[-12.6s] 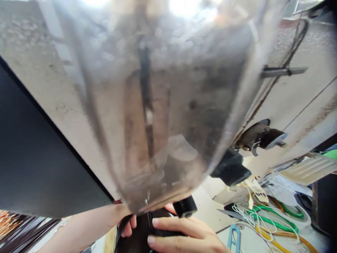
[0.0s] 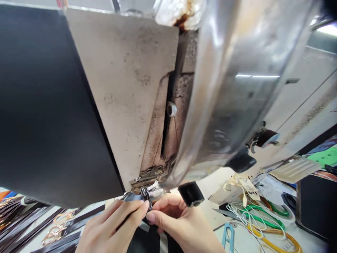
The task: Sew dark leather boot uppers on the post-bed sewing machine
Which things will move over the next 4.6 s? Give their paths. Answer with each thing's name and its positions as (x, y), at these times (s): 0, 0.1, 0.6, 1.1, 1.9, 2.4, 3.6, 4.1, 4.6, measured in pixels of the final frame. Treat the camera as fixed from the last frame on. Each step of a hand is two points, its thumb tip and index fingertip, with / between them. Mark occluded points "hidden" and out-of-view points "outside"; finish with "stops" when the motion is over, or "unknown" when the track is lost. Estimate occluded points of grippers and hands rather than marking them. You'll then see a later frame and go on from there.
dark leather boot upper: (147, 239) (146, 241) (145, 239) (146, 240) (149, 238) (148, 231) (151, 232) (161, 235) outside
left hand: (137, 216)/(148, 205) (138, 210)/(148, 205) (143, 202)/(147, 203) (141, 202)/(146, 202) (136, 220)/(146, 205) (131, 223)/(146, 210) (131, 202)/(139, 200) unknown
right hand: (142, 220)/(147, 216) (144, 218)/(149, 216) (153, 211)/(149, 210) (148, 200)/(154, 218) (161, 202)/(147, 203) (159, 205)/(149, 210) (175, 200)/(154, 201) (170, 229)/(161, 236) (152, 247)/(150, 251)

